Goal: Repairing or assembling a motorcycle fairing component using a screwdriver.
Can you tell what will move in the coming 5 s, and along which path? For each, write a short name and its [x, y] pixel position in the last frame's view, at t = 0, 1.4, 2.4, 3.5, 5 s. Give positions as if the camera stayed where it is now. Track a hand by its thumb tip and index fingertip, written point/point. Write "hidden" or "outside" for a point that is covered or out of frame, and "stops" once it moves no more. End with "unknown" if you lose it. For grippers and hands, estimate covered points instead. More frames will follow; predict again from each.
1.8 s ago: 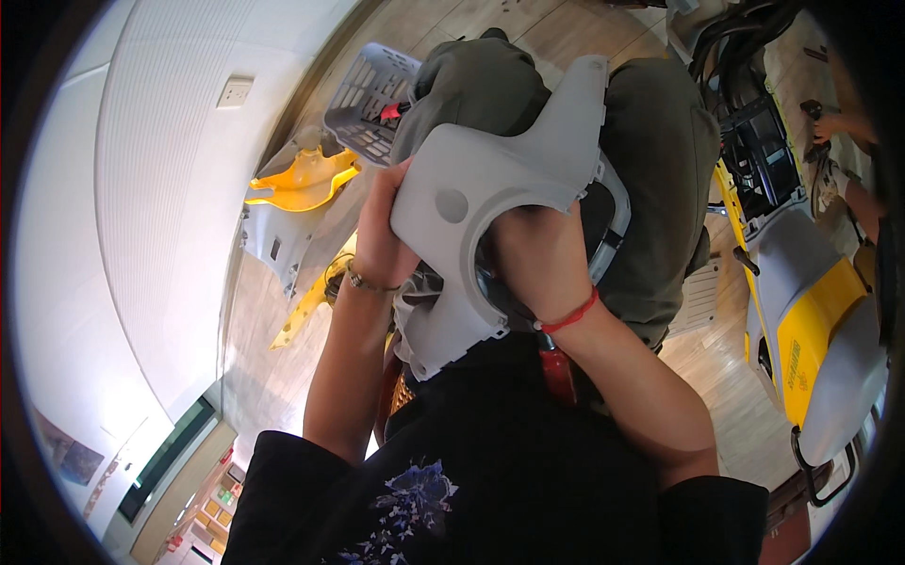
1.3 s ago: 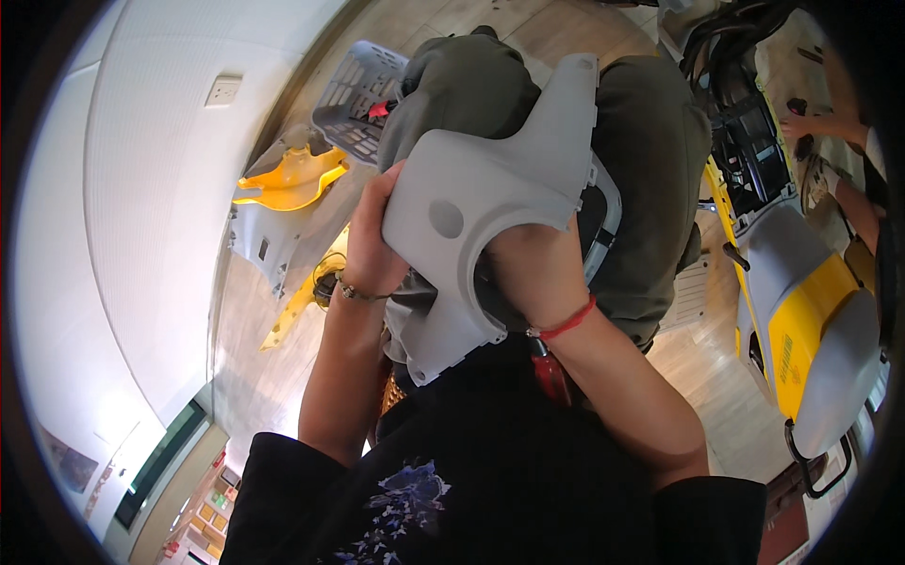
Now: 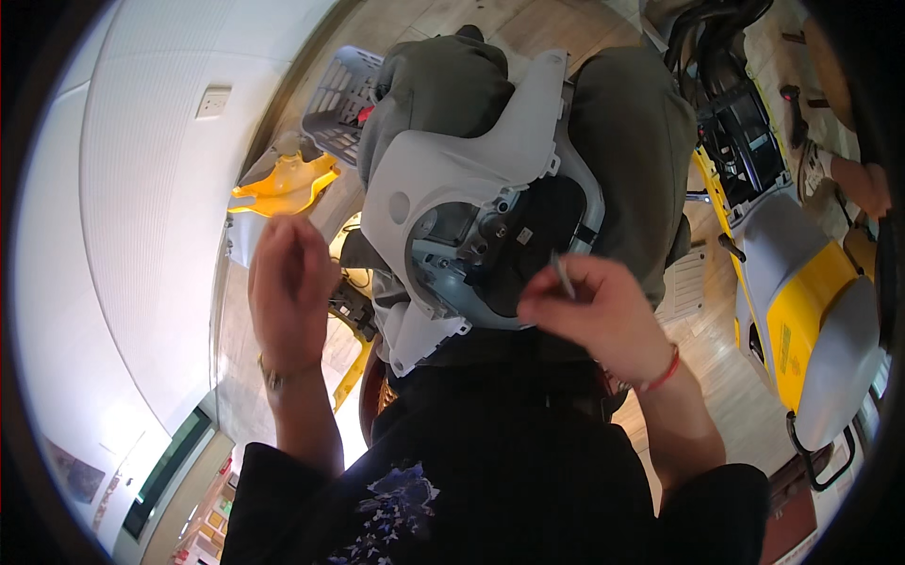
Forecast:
gray scooter handlebar fairing with black display: [474, 219] [520, 225] [465, 185] [441, 197] [473, 196]
long red-handled screwdriver: [580, 311] [680, 350] [674, 390] [705, 407] hidden
left hand: [279, 227]/[311, 234] [340, 317]/[346, 273] [427, 286]/[428, 216] [446, 277]/[439, 223] [444, 279]/[426, 238]
right hand: [535, 305]/[532, 298] [600, 375]/[602, 353] [603, 363]/[593, 357] [694, 428]/[679, 394] unknown

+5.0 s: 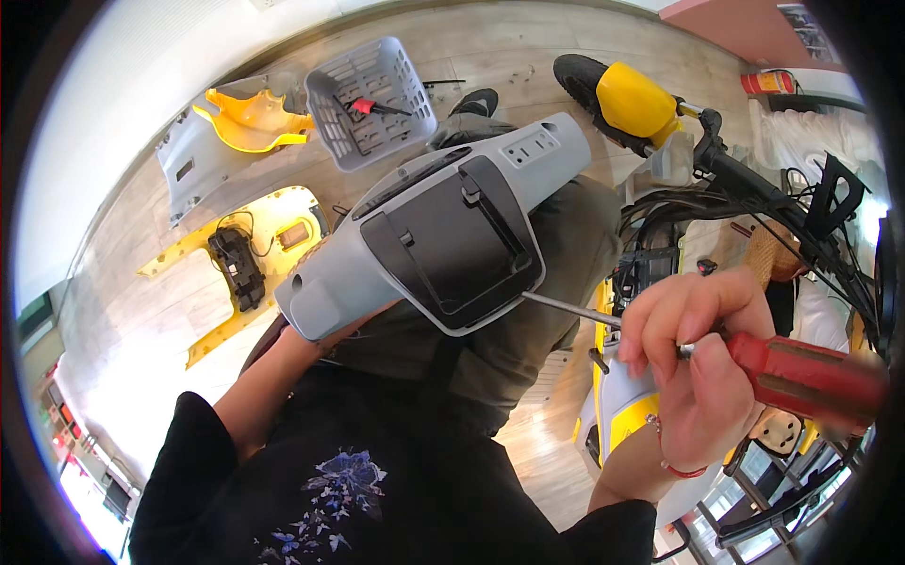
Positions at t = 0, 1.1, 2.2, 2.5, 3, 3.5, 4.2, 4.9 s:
gray scooter handlebar fairing with black display: [438, 237] [464, 236] [483, 232] [479, 230] [473, 241] [471, 251] [481, 260] [466, 239]
long red-handled screwdriver: [728, 356] [709, 220] [659, 446] [700, 401] [690, 276] [644, 241] [598, 232] [695, 429]
left hand: [392, 292]/[394, 252] [511, 316]/[532, 273] [495, 309]/[542, 266] [501, 319]/[539, 281] [516, 321]/[552, 284] [516, 326]/[521, 312] [518, 325]/[552, 293] [484, 327]/[541, 290]
right hand: [714, 339]/[689, 321] [631, 209]/[640, 246] [641, 464]/[655, 444] [671, 367]/[665, 382] [631, 259]/[628, 290] [601, 231]/[601, 270] [591, 181]/[570, 214] [685, 419]/[670, 401]

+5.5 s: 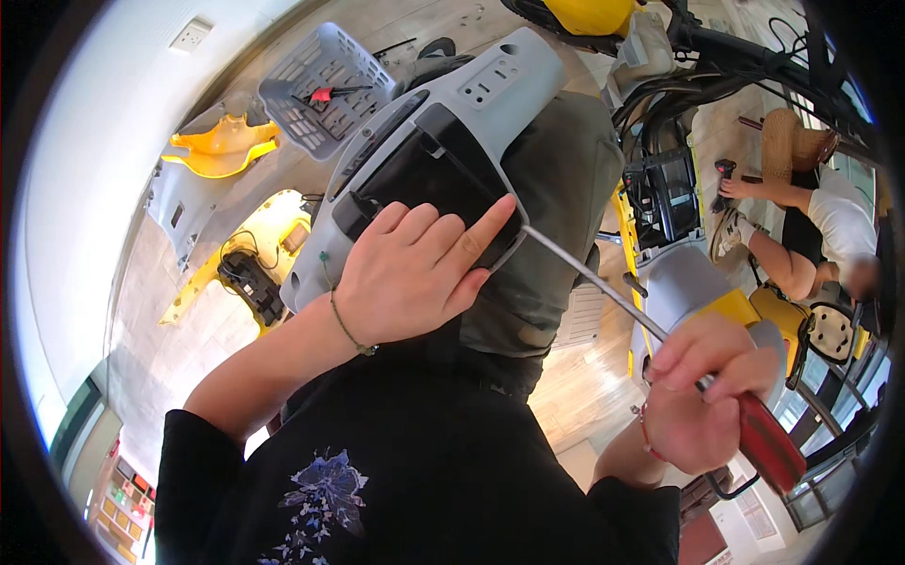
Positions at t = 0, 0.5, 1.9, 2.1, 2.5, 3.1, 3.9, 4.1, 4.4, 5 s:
gray scooter handlebar fairing with black display: [424, 177] [419, 178] [421, 184] [427, 186] [418, 180] [417, 169] [415, 170] [427, 167] [429, 163] [455, 167]
long red-handled screwdriver: [707, 384] [685, 386] [702, 173] [687, 170] [731, 325] [694, 388] [716, 366] [681, 361] [510, 344] [295, 292]
left hand: [464, 275]/[505, 201] [473, 272]/[514, 199] [486, 260]/[515, 186] [497, 257]/[521, 188] [473, 259]/[508, 184] [473, 249]/[504, 174] [530, 230]/[542, 202] [550, 234]/[548, 220] [539, 228]/[537, 216] [552, 220]/[528, 209]
right hand: [730, 414]/[717, 377] [679, 395]/[683, 385] [630, 171]/[643, 203] [609, 172]/[626, 203] [728, 311]/[716, 323] [710, 432]/[703, 412] [628, 352]/[644, 348] [569, 328]/[592, 332] [447, 329]/[491, 314] [321, 296]/[346, 262]

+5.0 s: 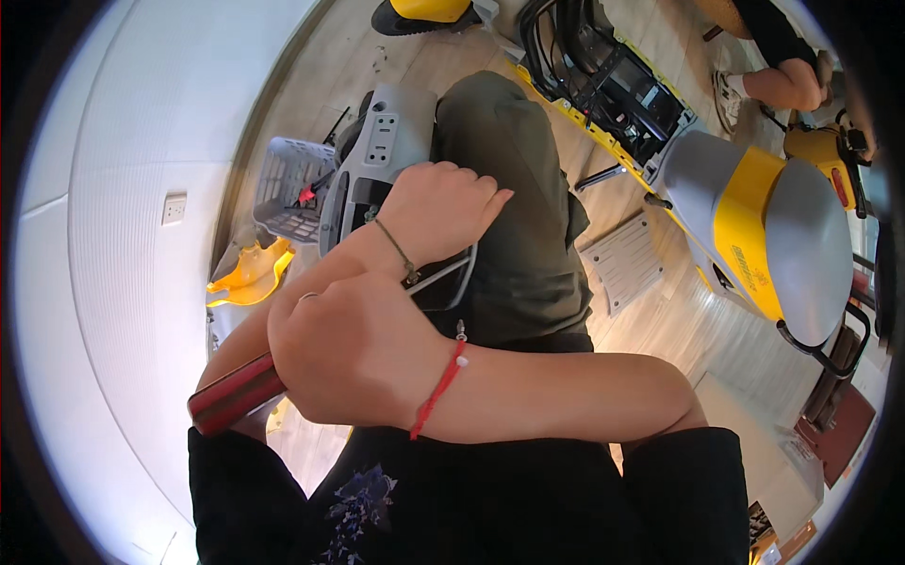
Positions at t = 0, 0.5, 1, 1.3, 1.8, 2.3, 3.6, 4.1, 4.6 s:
gray scooter handlebar fairing with black display: [389, 212] [363, 234] [362, 240] [360, 239] [367, 234] [402, 219] [346, 241] [366, 229] [393, 214]
long red-handled screwdriver: [290, 367] [611, 314] [551, 425] [531, 430] [508, 425] [428, 289] [479, 475] [458, 478] [470, 424]
left hand: [496, 201]/[472, 205] [479, 192]/[453, 202] [468, 193]/[433, 212] [469, 194]/[435, 214] [477, 195]/[446, 210] [511, 202]/[490, 207] [476, 211]/[439, 216] [495, 267]/[480, 261] [522, 260]/[524, 248]
right hand: [308, 363]/[316, 333] [526, 326]/[556, 312] [530, 453]/[550, 432] [506, 446]/[529, 437] [475, 422]/[479, 418] [419, 310]/[432, 310] [448, 457]/[440, 460] [418, 448]/[422, 458] [416, 392]/[425, 401]

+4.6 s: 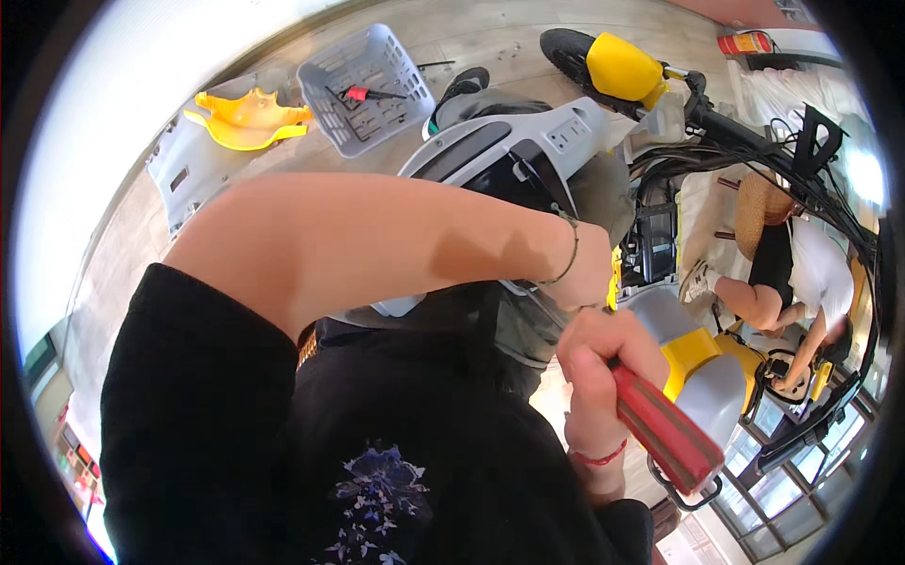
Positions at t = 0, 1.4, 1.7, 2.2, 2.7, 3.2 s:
gray scooter handlebar fairing with black display: [495, 191] [497, 207] [498, 207] [494, 179] [527, 184] [496, 182]
long red-handled screwdriver: [629, 388] [619, 421] [637, 390] [637, 376] [592, 307] [543, 283]
left hand: [571, 299]/[571, 291] [545, 307]/[547, 304] [546, 303]/[543, 298] [560, 291]/[550, 277] [572, 228]/[573, 216] [481, 240]/[478, 228]
right hand: [562, 354]/[577, 364] [574, 394]/[583, 401] [594, 356]/[600, 370] [593, 347]/[598, 350] [553, 286]/[554, 284] [498, 279]/[514, 284]

